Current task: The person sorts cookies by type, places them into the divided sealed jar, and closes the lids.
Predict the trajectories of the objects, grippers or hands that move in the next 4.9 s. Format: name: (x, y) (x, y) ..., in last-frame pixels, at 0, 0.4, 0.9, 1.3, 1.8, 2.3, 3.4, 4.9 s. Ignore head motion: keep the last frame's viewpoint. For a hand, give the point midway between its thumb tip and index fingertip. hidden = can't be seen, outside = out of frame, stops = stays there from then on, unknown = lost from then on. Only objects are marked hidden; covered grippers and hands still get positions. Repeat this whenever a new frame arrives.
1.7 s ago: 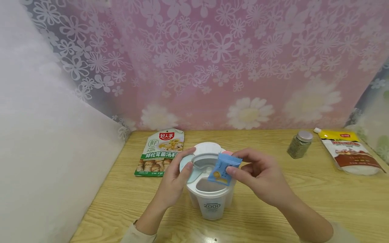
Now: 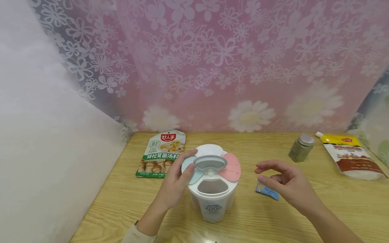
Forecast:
blue cookie packet: (267, 191) (267, 191) (267, 191) (269, 187) (271, 188) (271, 184) (247, 176) hidden
right hand: (263, 172) (267, 176) (271, 183) (273, 185) (274, 184) (274, 182) (254, 173) (234, 172)

